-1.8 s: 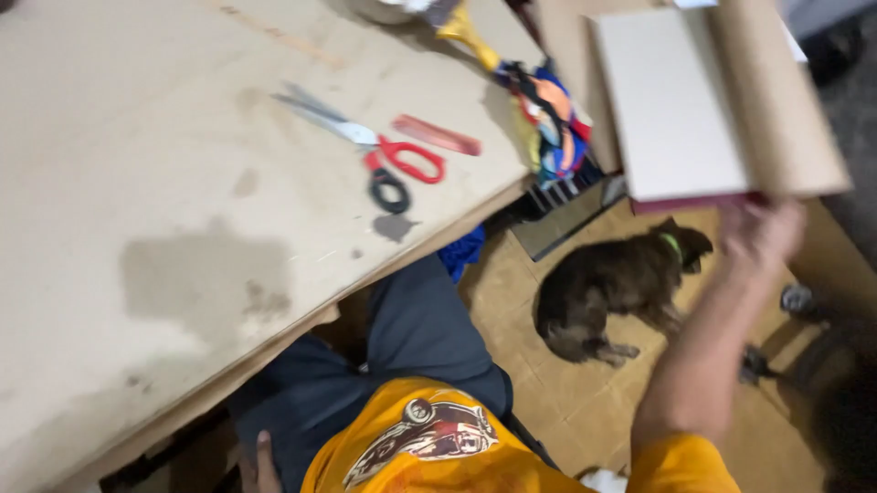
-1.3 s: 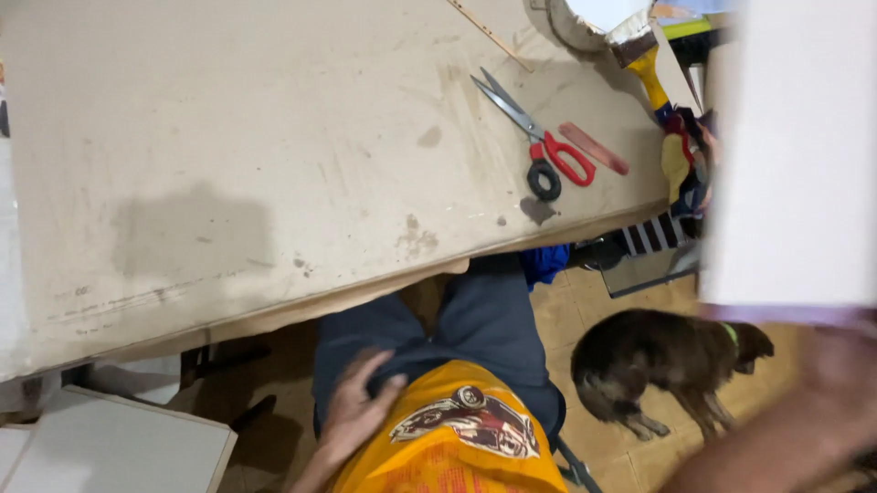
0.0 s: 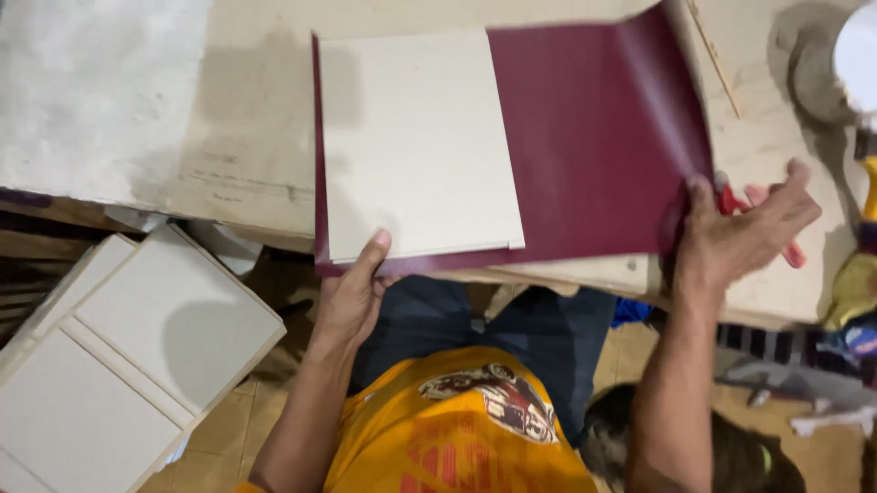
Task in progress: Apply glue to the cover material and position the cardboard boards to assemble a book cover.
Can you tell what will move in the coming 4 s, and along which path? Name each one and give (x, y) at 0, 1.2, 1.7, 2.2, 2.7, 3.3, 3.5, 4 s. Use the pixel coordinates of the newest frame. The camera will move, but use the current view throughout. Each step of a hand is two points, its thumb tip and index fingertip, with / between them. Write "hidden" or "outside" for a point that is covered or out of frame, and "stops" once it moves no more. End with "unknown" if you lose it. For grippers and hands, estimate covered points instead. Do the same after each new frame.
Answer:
maroon cover sheet with brown backing: (548, 144) (509, 81) (401, 136) (394, 139) (426, 144) (399, 150) (391, 144) (383, 141)
white cardboard board: (415, 144) (677, 281) (626, 138) (529, 149) (535, 141) (503, 158) stops
red and black scissors: (733, 201) (733, 201) (733, 201) (733, 201) (733, 201) (722, 183) (726, 194) (726, 194)
left hand: (388, 234)/(387, 227) (654, 237)/(723, 126) (591, 292)/(581, 239) (370, 117)/(288, 33) (423, 85)/(428, 60) (282, 116)/(242, 49) (260, 119)/(233, 49) (264, 121)/(258, 78)
right hand: (701, 180)/(797, 162) (698, 263)/(711, 228) (706, 215)/(705, 189) (593, 177)/(622, 160) (597, 177)/(613, 160) (708, 176)/(700, 150) (674, 180)/(669, 154) (594, 79)/(611, 49)

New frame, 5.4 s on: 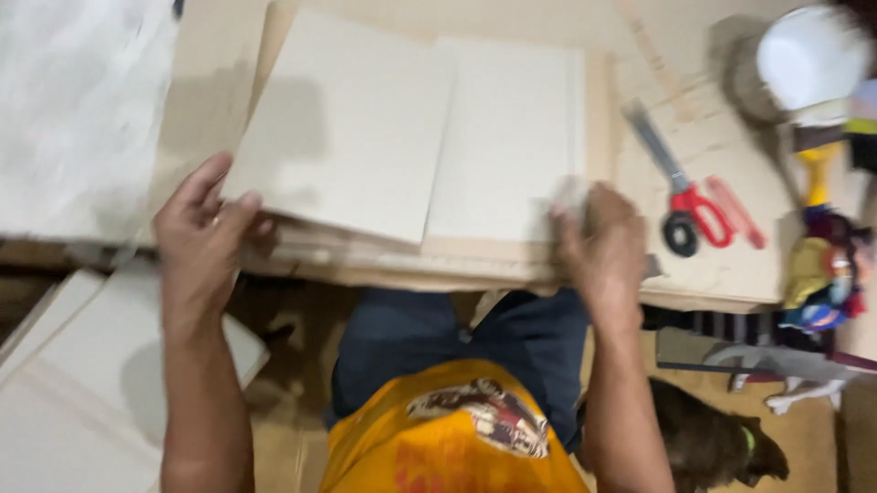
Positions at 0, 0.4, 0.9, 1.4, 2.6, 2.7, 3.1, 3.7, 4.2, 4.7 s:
white cardboard board: (345, 126) (345, 128) (350, 139) (365, 137) (373, 133) (379, 136) (375, 132) (379, 136) (381, 141) (378, 144)
white cardboard board: (510, 144) (499, 144) (518, 161) (516, 164) (528, 153) (532, 156) stops
narrow cardboard spine strip: (577, 130) (608, 137) (585, 108) (569, 138) (619, 120) (634, 126) (646, 132) (661, 144) (663, 180) (664, 117)
left hand: (253, 198)/(224, 162) (403, 234)/(400, 203) (429, 249)/(420, 200) (350, 190)/(267, 139) (331, 180)/(279, 150) (331, 177)/(288, 148) (318, 173)/(285, 147) (313, 176)/(298, 160) (279, 169)/(289, 151) (463, 254)/(458, 239)
right hand: (565, 212)/(586, 190) (616, 202)/(618, 174) (583, 196)/(588, 208) (569, 204)/(599, 188) (602, 188)/(620, 172) (608, 188)/(628, 174) (611, 185)/(625, 173) (615, 193)/(627, 183) (614, 191)/(629, 183) (617, 197)/(624, 193)

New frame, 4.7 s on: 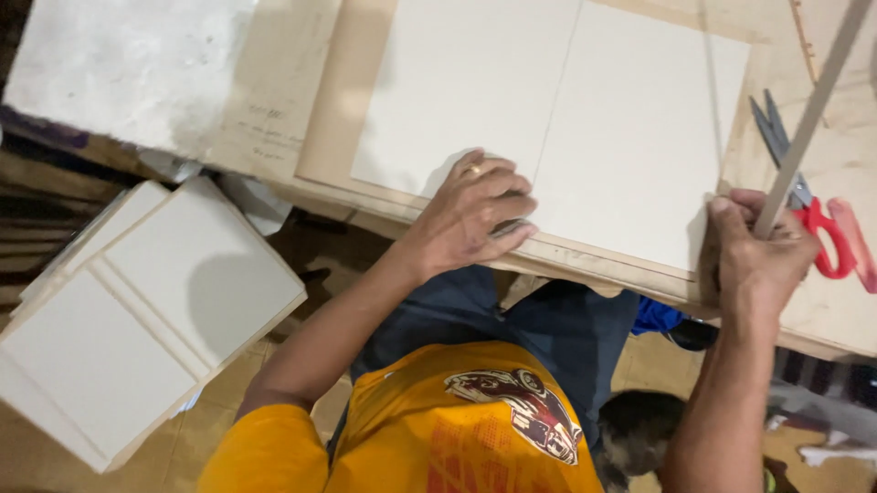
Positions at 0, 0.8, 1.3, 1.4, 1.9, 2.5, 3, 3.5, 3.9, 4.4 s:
narrow cardboard spine strip: (815, 110) (798, 173) (796, 145) (792, 146) (775, 163) (781, 151) (794, 177) (797, 172) (682, 86) (526, 151)
left hand: (532, 228)/(531, 210) (442, 138)/(444, 121) (378, 80)/(377, 51) (376, 80)/(378, 56) (373, 83)/(374, 55) (371, 85)/(379, 73) (361, 80)/(375, 67) (369, 77)/(373, 61) (365, 89)/(363, 59) (519, 165)/(526, 144)
right hand: (722, 197)/(732, 194) (723, 196)/(735, 195) (731, 193)/(742, 187) (732, 194)/(743, 186) (730, 192)/(742, 184) (727, 195)/(737, 186) (728, 198)/(736, 191) (732, 194)/(739, 193) (689, 202)/(651, 217) (584, 249)/(589, 221)

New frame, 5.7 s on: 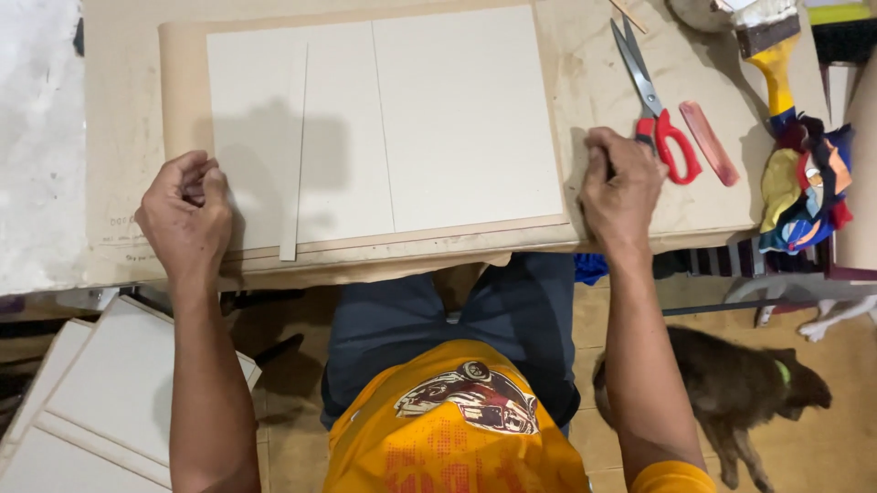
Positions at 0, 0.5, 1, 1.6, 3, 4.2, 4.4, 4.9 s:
red and black scissors: (655, 116) (672, 124) stops
left hand: (210, 176)/(208, 155) (198, 186)/(202, 170) (209, 181)/(213, 168) (192, 174)/(206, 168) (219, 155)/(184, 133) (199, 214)/(180, 182) (202, 214)/(193, 195) (208, 218)/(182, 197)
right hand: (598, 152)/(586, 142) (559, 148)/(551, 136) (566, 154)/(558, 146) (586, 141)/(581, 128) (582, 154)/(576, 135) (584, 170)/(591, 157) (587, 172)/(597, 160) (603, 169)/(608, 160)

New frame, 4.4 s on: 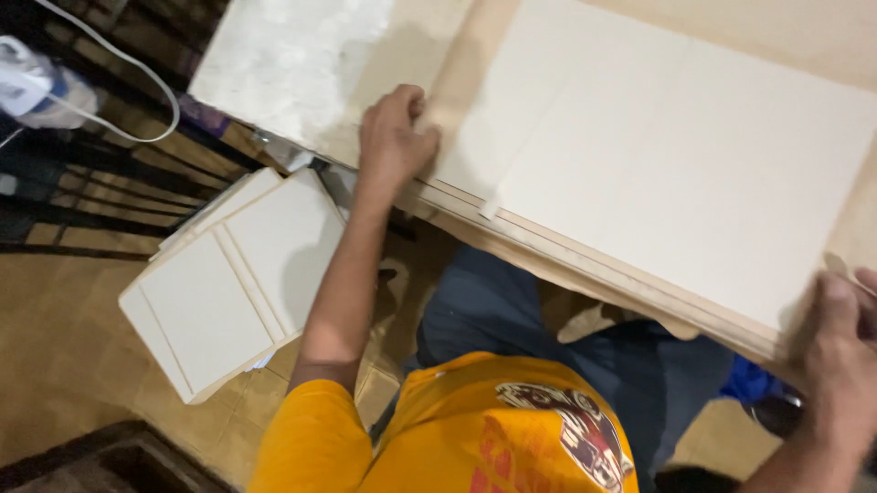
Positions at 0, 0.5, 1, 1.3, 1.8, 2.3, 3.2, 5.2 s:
yellow-handled glue brush: outside outside outside outside outside outside outside (794, 204)
left hand: (430, 130)/(431, 111) (432, 136)/(424, 108) (435, 136)/(440, 103) (468, 136)/(464, 119) (468, 140)/(466, 129) (463, 135)/(464, 125) (636, 289)/(650, 251) (654, 263)/(663, 251)
right hand: (835, 282)/(849, 276) (852, 288)/(864, 282) (856, 287)/(869, 285) (846, 291)/(853, 283) (832, 277)/(849, 266) (848, 281)/(853, 275) outside (759, 205)/(791, 181)

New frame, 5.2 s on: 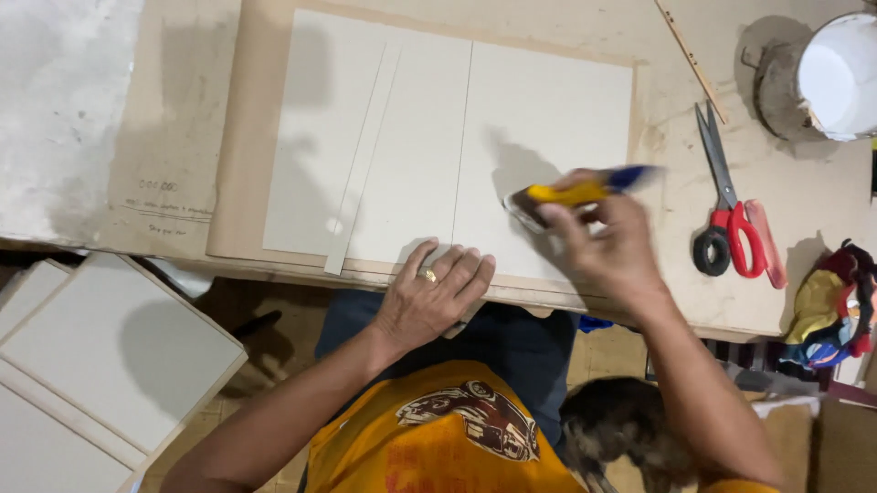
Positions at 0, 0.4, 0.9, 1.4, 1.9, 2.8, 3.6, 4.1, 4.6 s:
yellow-handled glue brush: (575, 192) (522, 218) (539, 242) (518, 195) (535, 151) (487, 151) outside (626, 95) (511, 80)
left hand: (484, 278)/(488, 264) (477, 274)/(489, 263) (480, 272)/(488, 262) (475, 272)/(487, 263) (479, 272)/(488, 264) (470, 265)/(481, 261) (470, 265)/(483, 264) (477, 273)/(485, 267) (478, 276)/(483, 267)
right hand: (549, 202)/(566, 176) (528, 228)/(519, 211) (547, 245)/(533, 234) (518, 202)/(510, 201) (532, 158)/(529, 182) (488, 171)/(481, 163) (497, 26)/(501, 18) (603, 105)/(601, 109) (499, 107)/(500, 89)

